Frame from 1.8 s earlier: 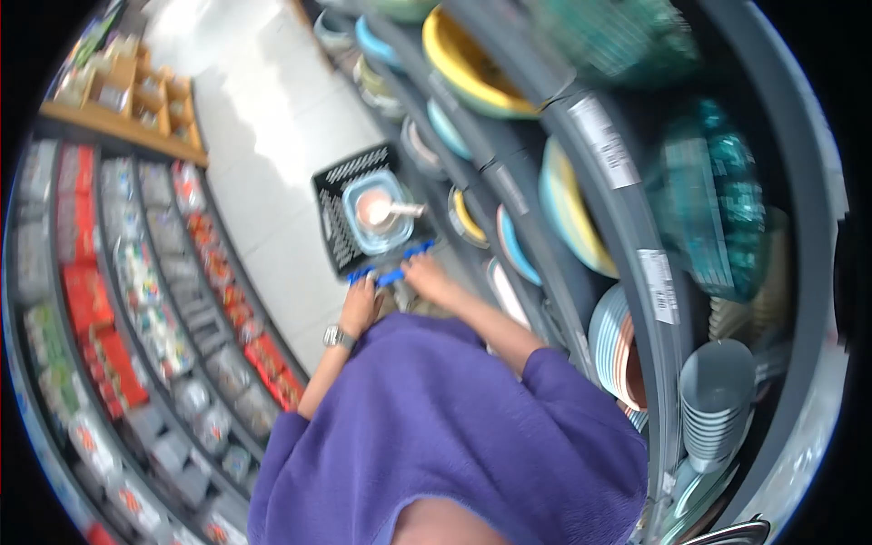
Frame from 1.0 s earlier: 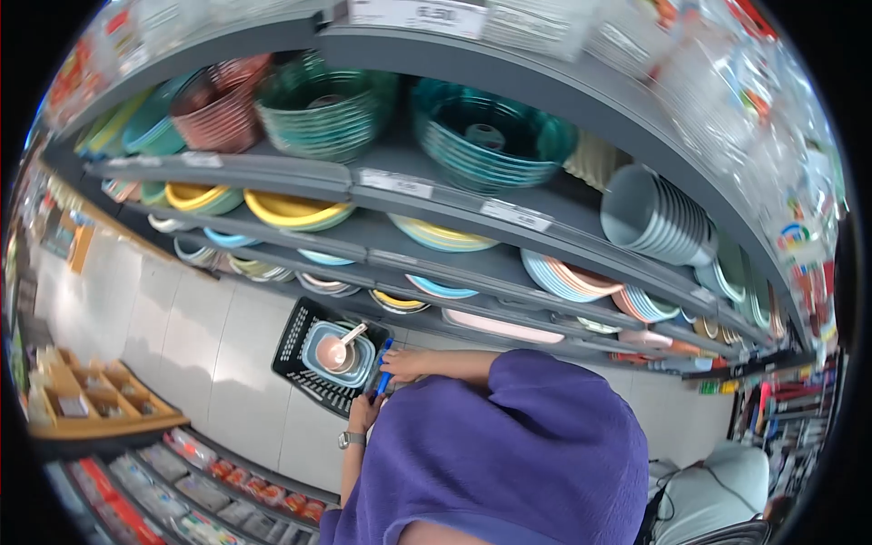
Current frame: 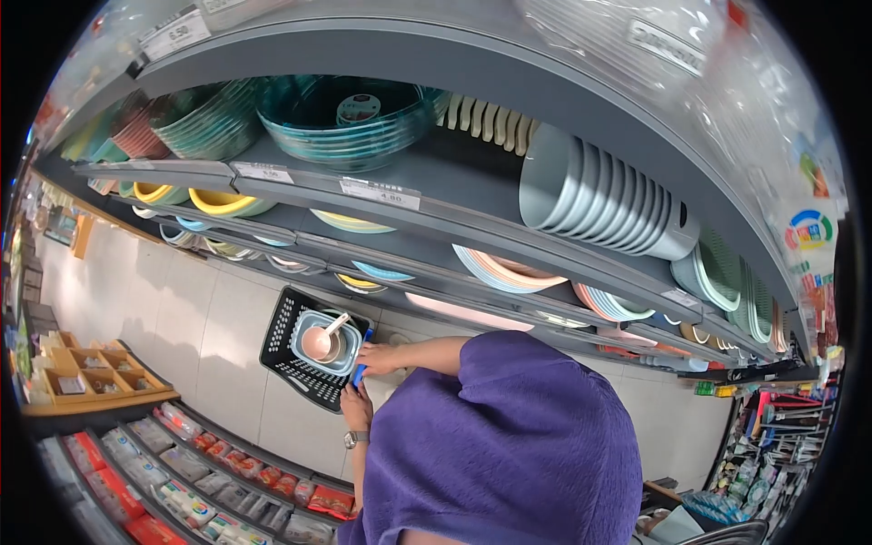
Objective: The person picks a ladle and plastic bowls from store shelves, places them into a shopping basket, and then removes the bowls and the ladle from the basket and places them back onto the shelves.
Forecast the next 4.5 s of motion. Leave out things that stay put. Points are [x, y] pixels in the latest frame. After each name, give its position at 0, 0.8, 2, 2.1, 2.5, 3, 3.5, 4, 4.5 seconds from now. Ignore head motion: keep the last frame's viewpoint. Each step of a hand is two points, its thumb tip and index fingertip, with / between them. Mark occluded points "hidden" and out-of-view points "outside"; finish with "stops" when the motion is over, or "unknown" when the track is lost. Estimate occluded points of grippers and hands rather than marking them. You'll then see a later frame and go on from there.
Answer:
black shopping basket with blue handle: [316, 349] [352, 369] [366, 364] stops
nested pink plastic ladles: [319, 342] [319, 342] [319, 342] [319, 342] [319, 342] [373, 363] [371, 395] [389, 378] [403, 286]
left hand: [361, 383]/[354, 387] [417, 401]/[402, 399] [388, 383]/[389, 394] [376, 392]/[381, 403] [373, 386]/[364, 393] [355, 370]/[352, 370] [356, 407]/[345, 392] [353, 410]/[367, 408] [400, 409]/[385, 372]
right hand: [365, 377]/[357, 364] [410, 381]/[407, 370] [420, 363]/[423, 358] [411, 363]/[415, 358] [396, 358]/[394, 353] [383, 344]/[381, 340] [366, 391]/[360, 374] [390, 408]/[397, 358] [532, 339]/[512, 299]

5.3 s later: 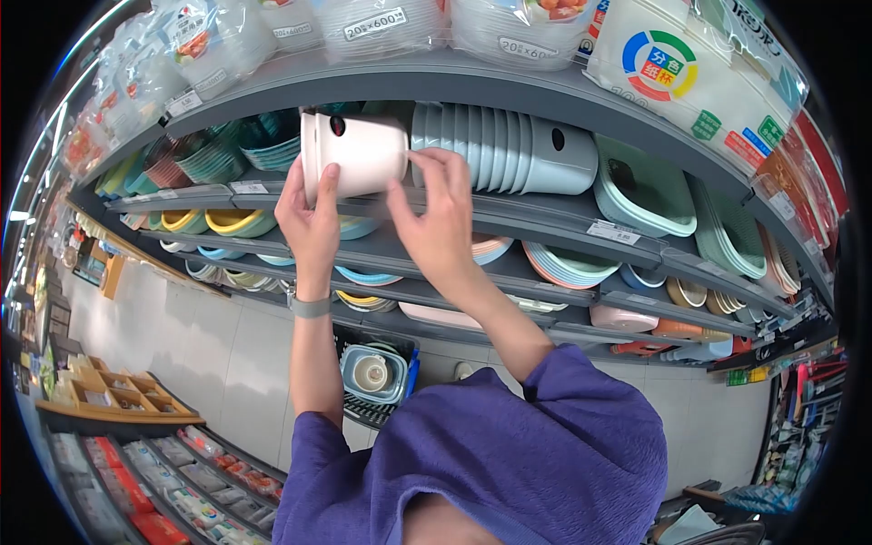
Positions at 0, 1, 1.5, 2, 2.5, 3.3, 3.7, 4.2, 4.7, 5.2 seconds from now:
black shopping basket with blue handle: [372, 379] [372, 379] [372, 379] [372, 379] [372, 379] [356, 379] [354, 378] [350, 378] [335, 381] [330, 381]
nested pink plastic ladles: [354, 154] [376, 137] [392, 141] [391, 148] [399, 145] stops
left hand: [333, 167]/[320, 144] [378, 144]/[368, 129] [383, 143]/[387, 130] [400, 142]/[397, 150] [317, 373]/[319, 377] [411, 398]/[406, 398] [407, 400]/[398, 409] [403, 397]/[396, 399] [392, 397]/[386, 399] [391, 398]/[387, 397]
right hand: [397, 187]/[415, 157] [551, 174]/[561, 163] [557, 161]/[592, 150] [535, 171]/[574, 161] [419, 309]/[416, 305] [352, 392]/[350, 384] [193, 409]/[177, 401] [117, 464]/[118, 440] [166, 478]/[161, 474] [162, 443]/[177, 453]

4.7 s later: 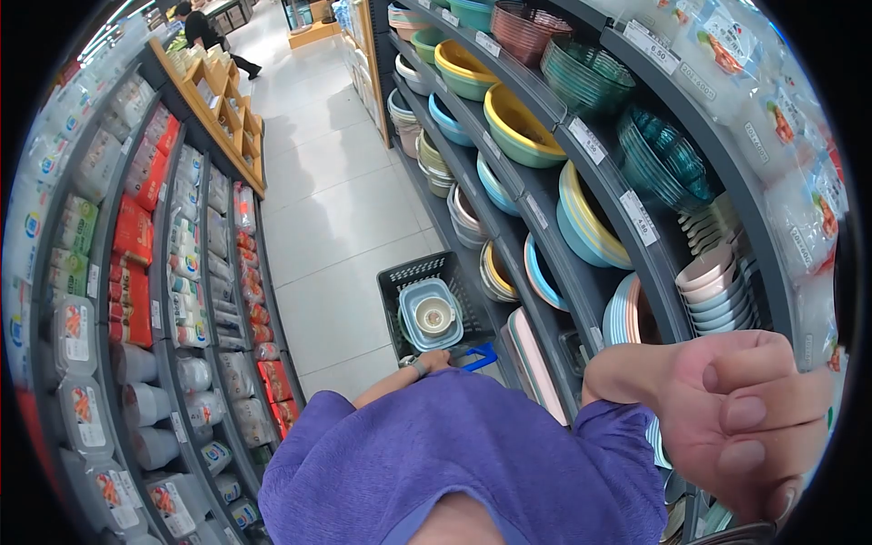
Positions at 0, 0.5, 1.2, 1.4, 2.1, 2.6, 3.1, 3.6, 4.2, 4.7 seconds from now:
black shopping basket with blue handle: [429, 311] [435, 310] [457, 317] [457, 317] [457, 317] [457, 317] [434, 307] [430, 305] [422, 298] [414, 280]
left hand: [455, 372]/[446, 365] [453, 371]/[447, 364] [485, 310]/[483, 306] [389, 380]/[395, 306] unknown

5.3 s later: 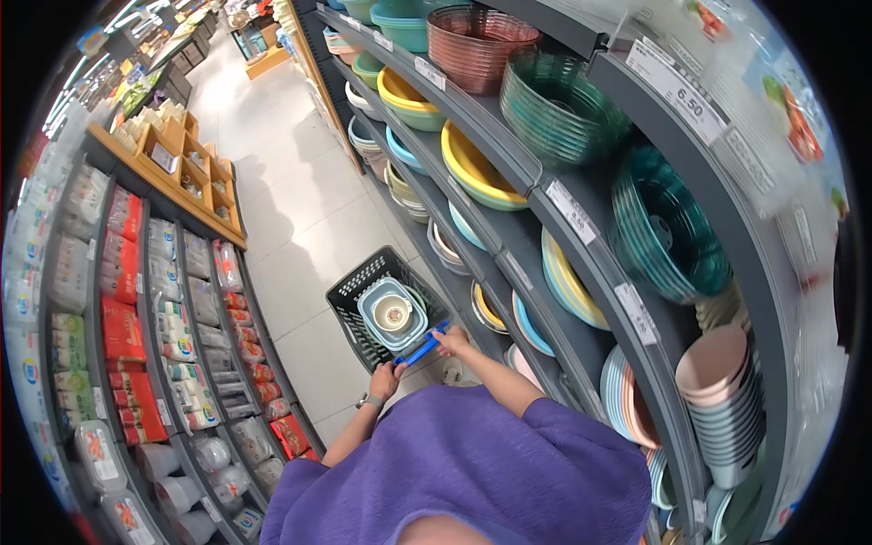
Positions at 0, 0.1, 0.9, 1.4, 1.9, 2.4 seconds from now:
black shopping basket with blue handle: [387, 311] [385, 303] [354, 276] [339, 262] [336, 256] [333, 248]
left hand: [405, 364]/[396, 367] [400, 356]/[391, 361] [367, 319]/[364, 325] [349, 306]/[346, 310] [341, 299]/[336, 303] [336, 288]/[332, 292]
right hand: [431, 331]/[438, 344] [425, 324]/[433, 336] [394, 287]/[403, 297] [380, 278]/[382, 293] [384, 277]/[384, 293] [374, 271]/[377, 280]

